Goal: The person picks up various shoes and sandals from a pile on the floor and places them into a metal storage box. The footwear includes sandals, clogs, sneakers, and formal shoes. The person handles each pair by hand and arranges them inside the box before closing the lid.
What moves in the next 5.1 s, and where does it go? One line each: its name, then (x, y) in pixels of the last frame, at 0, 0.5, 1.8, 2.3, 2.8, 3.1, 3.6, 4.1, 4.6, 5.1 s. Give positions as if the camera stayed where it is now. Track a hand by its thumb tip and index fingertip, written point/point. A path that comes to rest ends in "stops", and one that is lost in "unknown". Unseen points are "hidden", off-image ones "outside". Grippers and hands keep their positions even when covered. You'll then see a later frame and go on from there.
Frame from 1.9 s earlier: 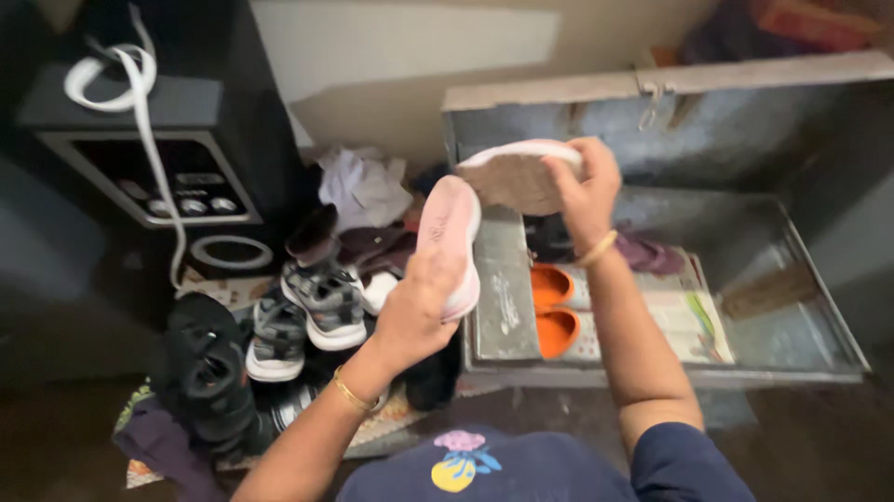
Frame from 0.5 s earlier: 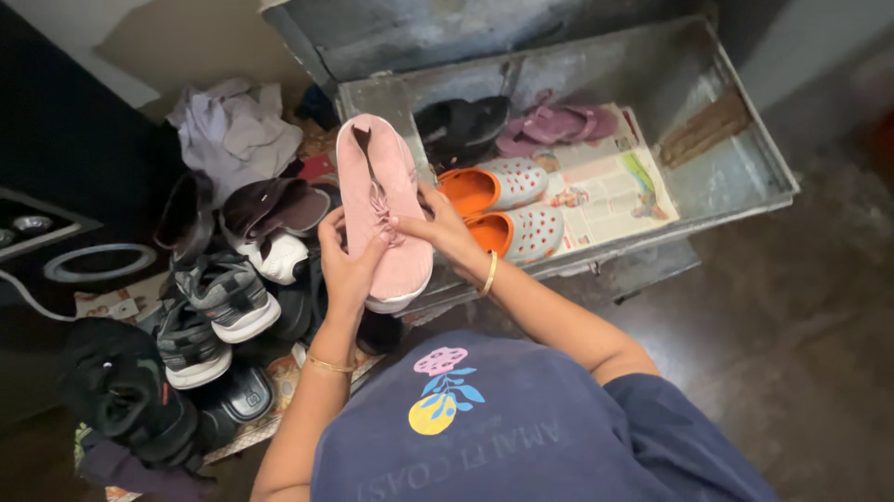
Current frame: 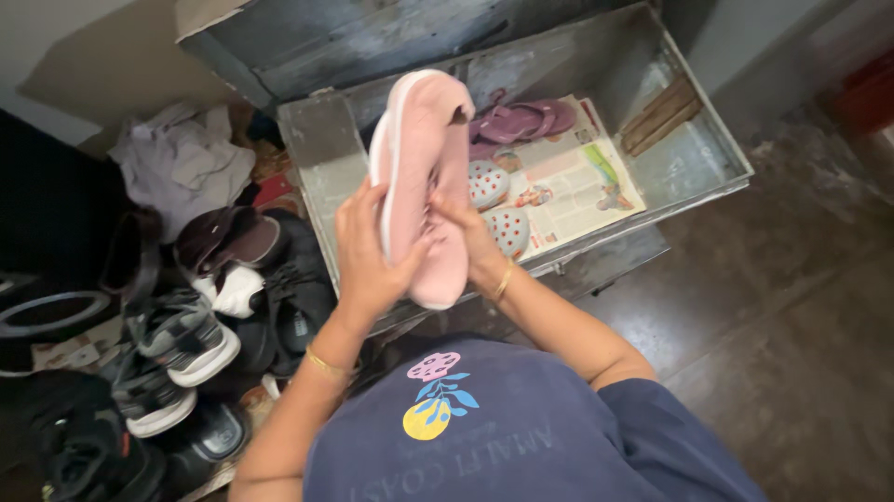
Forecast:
pink sneaker: (413, 179) (558, 99) (558, 87) stops
pink sneaker: (448, 223) (588, 97) (537, 129) stops
grey and black sneaker with white sole: (184, 337) (184, 337) (184, 337) (184, 337) (138, 309) (108, 348) (119, 327) (210, 306) (217, 289) (420, 190)
grey and black sneaker with white sole: (148, 393) (148, 393) (148, 393) (148, 393) (148, 393) (148, 393) (148, 393) (121, 345) (130, 368) (282, 251)
left hand: (427, 242)/(382, 187) (532, 174)/(512, 119) (427, 190)/(418, 144) (264, 269)/(230, 248) (229, 295)/(202, 289) (165, 323)/(157, 341) (280, 384)/(271, 389) (151, 328)/(113, 329) (117, 372)/(89, 387) (199, 345)/(209, 376)
right hand: (432, 193)/(421, 192) (568, 95)/(552, 91) (433, 137)/(415, 138) (307, 247)/(297, 245) (263, 336)/(244, 316) (242, 309)/(239, 309) (231, 324)/(230, 262) (282, 340)/(272, 257) (305, 321)/(287, 236) (449, 247)/(454, 170)

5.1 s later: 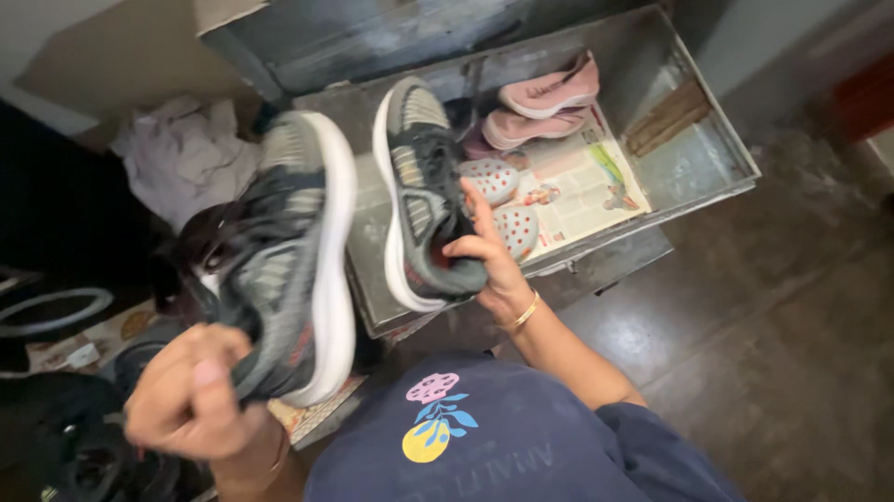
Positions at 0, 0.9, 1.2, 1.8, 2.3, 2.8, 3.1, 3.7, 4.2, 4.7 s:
pink sneaker: (550, 91) (550, 91) (550, 91) (550, 91) (550, 91) (550, 91) (634, 112) (600, 97) stops
grey and black sneaker with white sole: (426, 195) (665, 188) (673, 183) (655, 204) (638, 218) (632, 198) stops
grey and black sneaker with white sole: (289, 258) (601, 162) (599, 185) (625, 170) (614, 170) (620, 165) (609, 155) stops
left hand: (210, 353)/(220, 385) (619, 179)/(594, 158) (562, 220)/(568, 207) (593, 194)/(596, 177) (606, 232)/(611, 223) (613, 205)/(606, 195) (610, 127)/(625, 85) (568, 105)/(560, 88) (567, 203)/(548, 181) (491, 313)/(478, 297)
right hand: (453, 252)/(455, 176) (688, 187)/(673, 179) (699, 179)/(680, 172) (664, 213)/(650, 204) (700, 190)/(732, 160) (653, 202)/(652, 168) (653, 193)/(646, 175) (651, 187)/(650, 168) (639, 191)/(657, 155) (502, 221)/(496, 183)

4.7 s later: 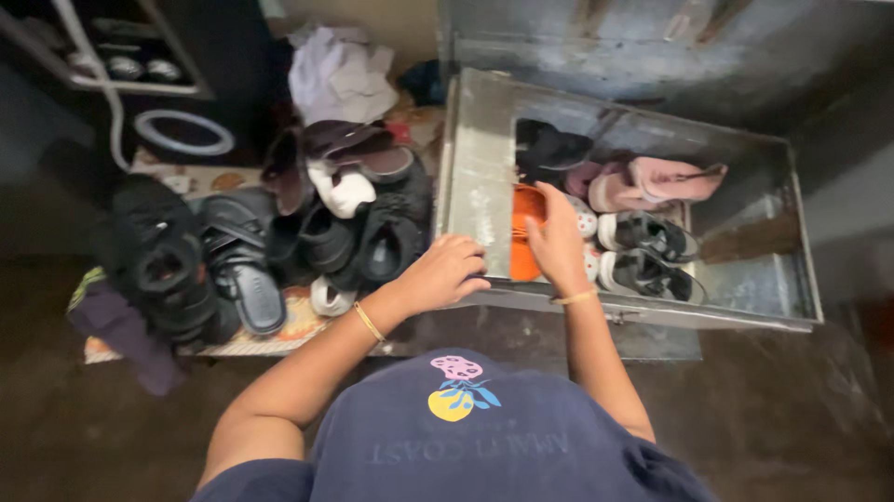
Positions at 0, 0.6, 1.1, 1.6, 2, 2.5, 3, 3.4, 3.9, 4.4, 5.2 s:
brown leather sandal: (285, 170) (285, 170) (268, 151) (288, 117) (408, 156) (419, 151) (441, 147) (445, 133) (437, 141) (443, 116) (609, 127)
brown leather sandal: (356, 146) (356, 146) (339, 126) (418, 107) (523, 222) (492, 241) (525, 242) (502, 251) (488, 236) (473, 206) (538, 205)
left hand: (486, 289)/(481, 271) (311, 204)/(286, 187) (243, 137)/(266, 151) (282, 142)/(295, 143) (397, 178)/(385, 194) (447, 214)/(402, 212) (451, 205)/(413, 153) (443, 175)/(427, 127) (411, 132)/(394, 121) (406, 113)/(417, 120) (579, 134)/(576, 71)
right hand: (531, 224)/(542, 190) (367, 225)/(366, 191) (366, 128)/(375, 130) (506, 119)/(510, 112) (618, 156)/(597, 147) (526, 218)/(514, 205) (538, 259)/(553, 214) (522, 248)/(536, 205) (566, 255)/(578, 230) (491, 251)/(502, 219) (620, 241)/(637, 223)

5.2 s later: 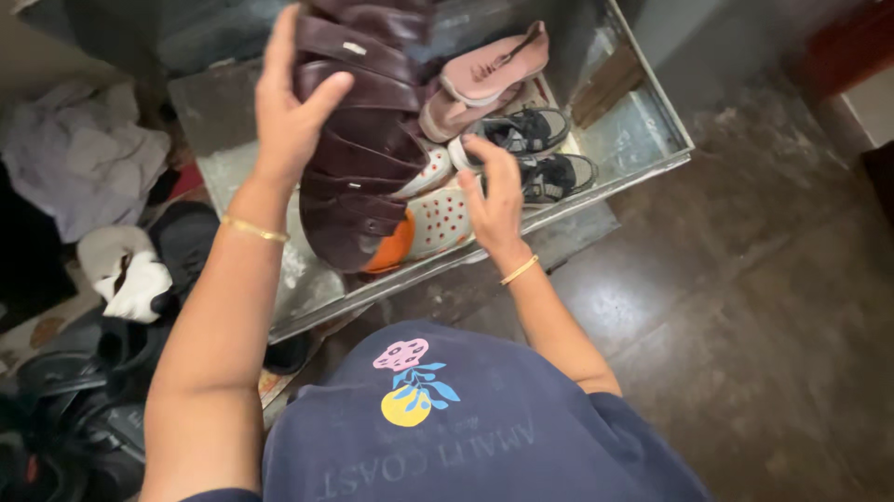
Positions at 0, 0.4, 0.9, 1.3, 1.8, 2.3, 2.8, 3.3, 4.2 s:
brown leather sandal: (363, 63) (496, 191) (476, 200) (473, 206) (392, 249) stops
brown leather sandal: (356, 181) (429, 227) (424, 231) (399, 230) (356, 244) stops
white shoe: (124, 272) (124, 272) (124, 272) (124, 272) (124, 272) (124, 272) (38, 291) outside (19, 363)
black canvas lace-up shoe: (186, 251) (186, 251) (186, 251) (186, 251) (186, 251) (191, 276) (184, 277) (181, 267) (187, 282)
black canvas lace-up shoe: (133, 342) (133, 342) (133, 342) (133, 342) (133, 342) (48, 368) outside outside outside
left hand: (346, 82)/(295, 10) (481, 188)/(485, 159) (450, 194)/(427, 154) (357, 245)/(335, 206) (125, 333)/(84, 323) (171, 357)/(133, 346) (138, 302)/(83, 288) (68, 394)/(36, 384) (177, 374)/(178, 370)
right hand: (462, 174)/(471, 144) (507, 172)/(547, 139) (483, 172)/(494, 157) (432, 178)/(437, 169) (180, 382)/(158, 369) (205, 386)/(214, 364) (207, 380)/(215, 364) (207, 371)/(209, 359) (227, 369)/(232, 351)

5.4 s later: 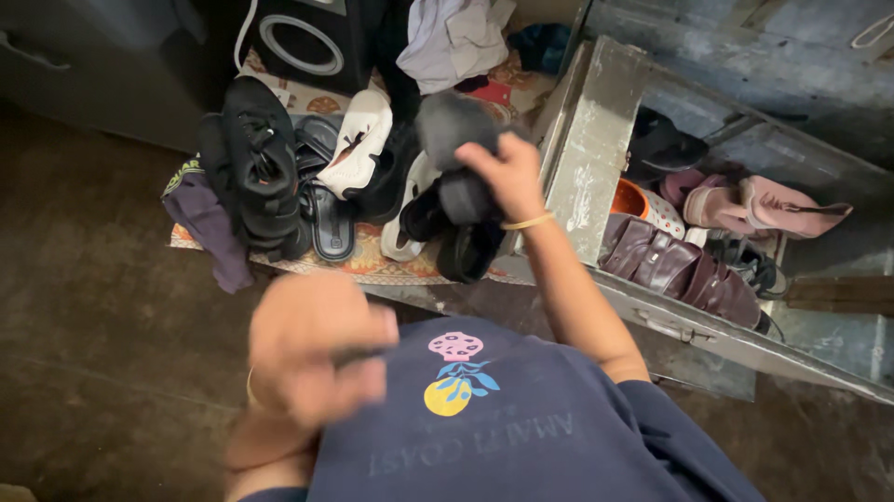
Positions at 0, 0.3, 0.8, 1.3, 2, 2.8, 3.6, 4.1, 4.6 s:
black canvas lace-up shoe: (471, 188) (545, 167) (648, 190) (730, 204) (641, 220) stops
black canvas lace-up shoe: (455, 128) (554, 82) (705, 96) (796, 144) (652, 166) (648, 178) stops
black leather formal shoe: (390, 174) (390, 174) (390, 174) (390, 174) (390, 174) (390, 174) (343, 167) (354, 184) (356, 183)
black leather formal shoe: (471, 247) (471, 247) (471, 247) (471, 247) (471, 247) (471, 247) (435, 200) (428, 206) (419, 190)
left hand: (381, 312)/(378, 297) (465, 458)/(470, 438) (694, 326)/(699, 297) (630, 202)/(630, 148) (620, 224)/(637, 153) (618, 227)/(627, 153) (344, 213)/(329, 199) (354, 199)/(337, 191) (338, 254)/(351, 240)
right hand: (461, 150)/(488, 162) (666, 104)/(612, 81) (865, 177)/(794, 125) (785, 153)/(786, 150) (577, 159)/(572, 156) (595, 179)/(590, 162) (391, 275)/(397, 265) (390, 282)/(397, 258) (374, 264)/(356, 227)

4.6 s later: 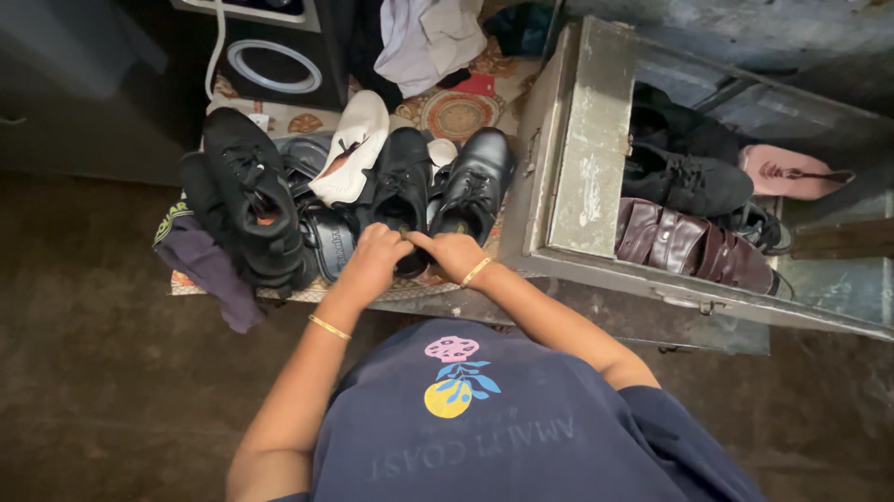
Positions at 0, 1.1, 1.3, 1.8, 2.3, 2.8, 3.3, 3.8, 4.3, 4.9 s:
black leather formal shoe: (401, 188) (408, 208) (410, 218) (408, 210) (414, 216) stops
left hand: (398, 263)/(410, 248) (425, 199)/(421, 195) (428, 214)/(427, 209) (425, 198)/(412, 197) (382, 191)/(385, 203) (412, 210)/(416, 206) (406, 209)/(408, 202) (362, 186)/(381, 196) (426, 190)/(415, 164) (409, 222)/(415, 211)
right hand: (432, 267)/(409, 233) (421, 257)/(441, 242) (415, 223)/(420, 215) (413, 241)/(423, 240) (462, 209)/(450, 230) (439, 193)/(442, 194) (418, 223)/(408, 197) (417, 207)/(417, 221) (412, 212)/(411, 214) (426, 211)/(429, 209)

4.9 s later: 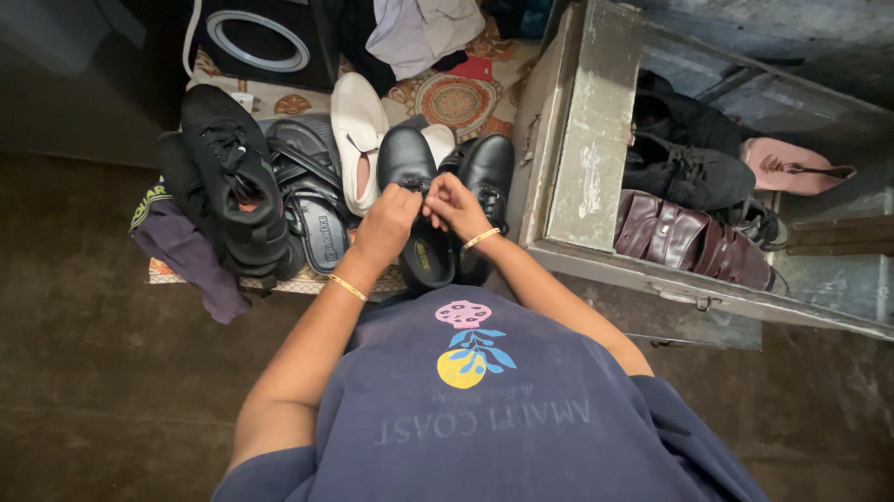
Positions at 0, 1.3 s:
left hand: (412, 210)/(418, 198) (392, 192)/(388, 176)
right hand: (428, 198)/(432, 196) (447, 242)/(445, 237)

